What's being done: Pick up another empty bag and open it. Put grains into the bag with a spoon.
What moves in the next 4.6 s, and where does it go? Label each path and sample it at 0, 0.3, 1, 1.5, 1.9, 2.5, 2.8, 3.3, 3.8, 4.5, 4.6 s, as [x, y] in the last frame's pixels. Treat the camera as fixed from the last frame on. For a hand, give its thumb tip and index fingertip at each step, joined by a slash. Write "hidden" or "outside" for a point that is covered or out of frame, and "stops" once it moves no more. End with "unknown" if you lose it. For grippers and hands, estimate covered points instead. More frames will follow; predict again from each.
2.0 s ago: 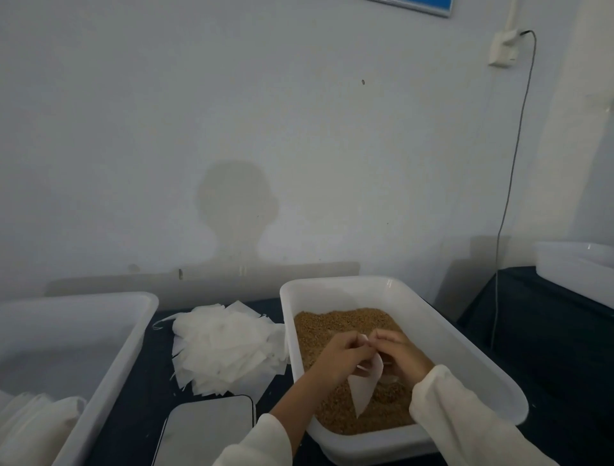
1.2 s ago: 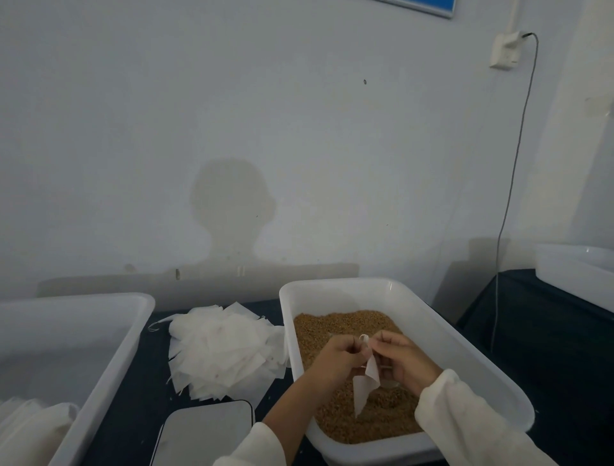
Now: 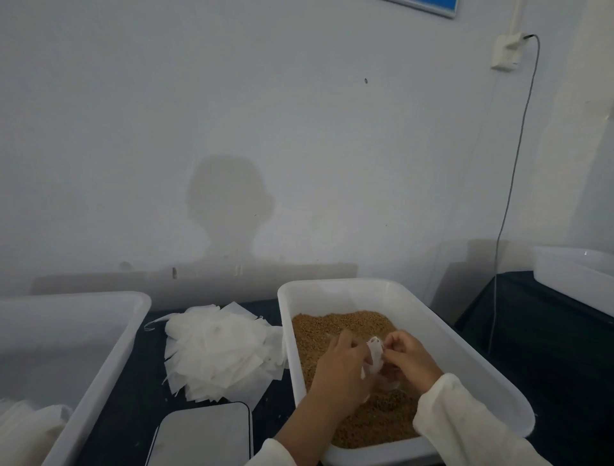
white drawstring filter bag: [373, 357] [366, 349] [348, 335] [347, 336] [336, 328] [357, 345] [360, 347] [363, 376] [358, 395] [350, 350] [349, 351]
clear plastic scoop: [390, 380] [392, 372] [424, 354] [388, 371] [392, 358] [407, 346] [406, 345] [399, 339] [393, 329] [400, 385] [394, 387]
left hand: [382, 365]/[367, 354] [372, 357]/[367, 353] [352, 339]/[353, 330] [344, 340]/[348, 330] [329, 334]/[337, 323] [360, 358]/[354, 352] [364, 360]/[357, 353] [370, 363]/[367, 357] [365, 361]/[362, 357] [338, 342]/[348, 338] [338, 341]/[347, 339]
right hand: [381, 352]/[383, 349] [392, 392]/[399, 374] [457, 342]/[455, 338] [405, 369]/[402, 360] [419, 364]/[419, 364] [446, 347]/[441, 342] [446, 343]/[440, 337] [427, 328]/[421, 320] [424, 308]/[412, 305] [423, 379]/[417, 373] [418, 386]/[413, 379]

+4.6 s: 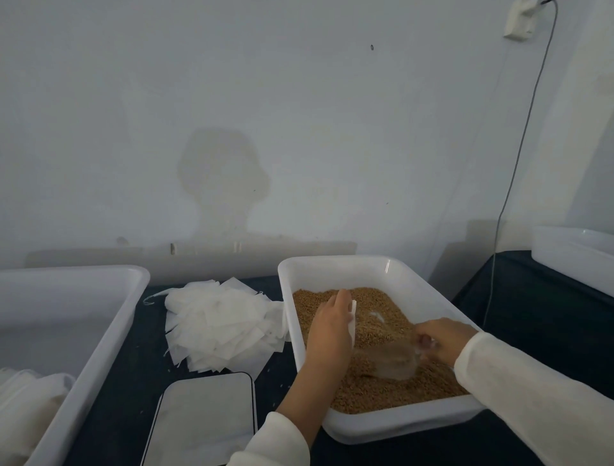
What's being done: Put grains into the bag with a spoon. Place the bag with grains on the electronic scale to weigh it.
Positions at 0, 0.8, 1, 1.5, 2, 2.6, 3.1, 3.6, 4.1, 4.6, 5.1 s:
white drawstring filter bag: [352, 325] [364, 353] [364, 356] [360, 347] [341, 315] [321, 309] [227, 348] [213, 387] stops
clear plastic scoop: [395, 359] [415, 310] [412, 306] [405, 291] [382, 337] [366, 356] stops
left hand: [341, 315]/[351, 313] [368, 333]/[370, 334] [368, 334]/[370, 335] [352, 318]/[358, 320] [319, 293]/[323, 298] [302, 281]/[304, 286] [217, 343]/[211, 351] [201, 379]/[193, 372] [162, 364]/[157, 353] [167, 366]/[164, 355] [220, 352]/[224, 348]
right hand: [419, 358]/[413, 352] [455, 303]/[447, 299] [445, 290]/[433, 283] [439, 279]/[431, 275] [403, 337]/[406, 340] [324, 303]/[323, 305] [236, 335]/[237, 348] [231, 371]/[230, 370] [259, 351]/[252, 334] [262, 356]/[251, 340] [237, 361]/[237, 347]

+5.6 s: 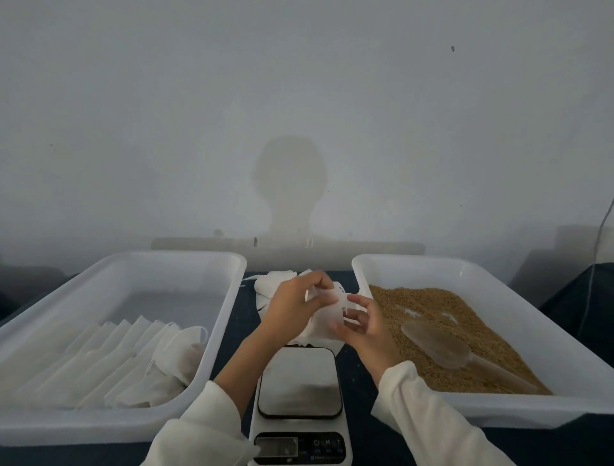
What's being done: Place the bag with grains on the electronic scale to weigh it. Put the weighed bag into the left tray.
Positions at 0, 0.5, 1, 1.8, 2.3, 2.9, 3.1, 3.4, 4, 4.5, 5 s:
white drawstring filter bag: [325, 317] [429, 322] [458, 331] [445, 338] [430, 339] [309, 350] [306, 355] [306, 358] [306, 358] [309, 357] [280, 304]
left hand: [334, 294]/[331, 296] [415, 295]/[411, 302] [427, 316]/[421, 324] [441, 307]/[440, 310] [427, 301]/[427, 296] [302, 326]/[293, 335] [298, 334]/[292, 334] [293, 324]/[285, 307] [277, 320]/[275, 310] [304, 339]/[289, 327] [282, 292]/[272, 302]
right hand: [329, 320]/[345, 296] [423, 331]/[432, 318] [454, 336]/[457, 321] [435, 343]/[441, 325] [418, 307]/[422, 307] [306, 322]/[314, 318] [308, 331]/[316, 321] [326, 333]/[326, 311] [342, 328]/[337, 306] [313, 341]/[322, 329] [280, 296]/[283, 285]

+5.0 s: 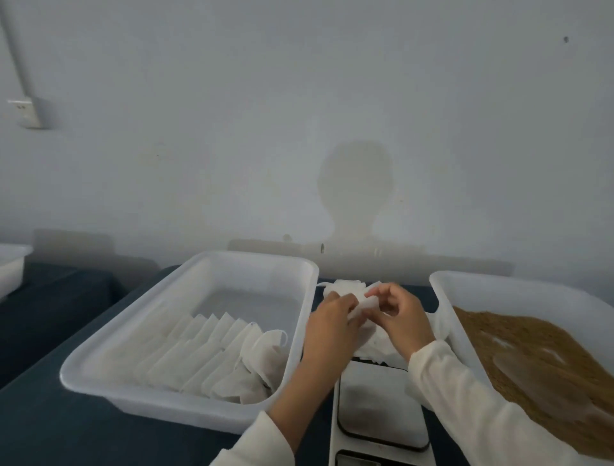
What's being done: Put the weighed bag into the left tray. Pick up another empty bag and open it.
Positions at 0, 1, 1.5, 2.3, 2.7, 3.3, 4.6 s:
white drawstring filter bag: [364, 319] [193, 301] [190, 303] [187, 306] stops
white drawstring filter bag: hidden hidden hidden [384, 288] [479, 297] [546, 387] [547, 388]
left hand: [364, 306]/[353, 315] [181, 299]/[183, 291] [209, 278]/[220, 267] [310, 282]/[311, 281] [476, 304]/[472, 308] [537, 346]/[545, 361] [552, 361]/[543, 370]
right hand: [361, 310]/[366, 299] [251, 313]/[247, 305] [328, 289]/[319, 279] [391, 288]/[396, 298] [476, 297]/[492, 313] [537, 364]/[551, 376] [538, 359]/[547, 377]

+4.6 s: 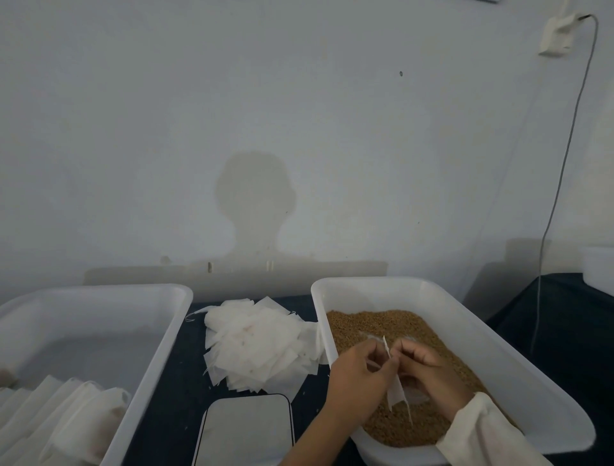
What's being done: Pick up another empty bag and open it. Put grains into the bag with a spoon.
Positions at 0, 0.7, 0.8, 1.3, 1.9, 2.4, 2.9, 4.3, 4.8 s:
white drawstring filter bag: [394, 382] [394, 381] [388, 366] [392, 382] [395, 383] [393, 376] [374, 339] [388, 396] [387, 395]
clear plastic scoop: [414, 389] [414, 389] [414, 389] [414, 389] [414, 389] [420, 378] [430, 414] [452, 354] [443, 349]
left hand: [395, 356]/[390, 366] [390, 361]/[388, 369] [388, 362]/[384, 370] [384, 362]/[386, 357] [394, 370]/[397, 368] [390, 360]/[395, 354] [372, 371]/[384, 330] [399, 368]/[402, 361] [398, 368]/[401, 363]
right hand: [388, 356]/[395, 371] [392, 363]/[395, 365] [397, 364]/[396, 359] [393, 364]/[390, 350] [419, 359]/[424, 362] [442, 383]/[446, 376] [436, 381]/[441, 389] [499, 334]/[486, 331] [491, 321]/[477, 321]

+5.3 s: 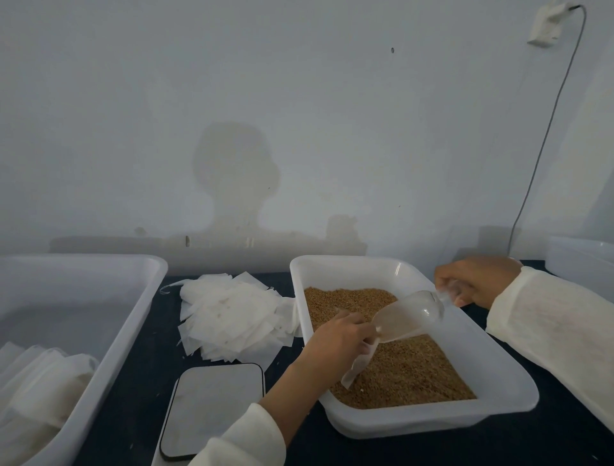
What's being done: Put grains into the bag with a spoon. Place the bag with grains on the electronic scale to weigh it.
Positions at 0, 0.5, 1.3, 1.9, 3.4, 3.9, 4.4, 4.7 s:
white drawstring filter bag: [359, 362] [354, 340] [312, 310] [223, 373] [227, 381] [231, 355] [333, 303] [381, 338]
clear plastic scoop: [411, 316] [418, 339] [362, 369] stops
left hand: [366, 340]/[371, 335] [349, 324]/[351, 311] [301, 284]/[298, 288] [214, 357]/[207, 358] [223, 347]/[225, 343] [238, 328]/[229, 334] [307, 289]/[301, 301] [356, 324]/[345, 334]
right hand: [457, 293]/[443, 290] [462, 341]/[459, 337] [323, 309]/[319, 306] [238, 356]/[242, 363] [246, 372]/[250, 351] [236, 346]/[259, 325] [333, 325]/[343, 305] [385, 348]/[393, 324]

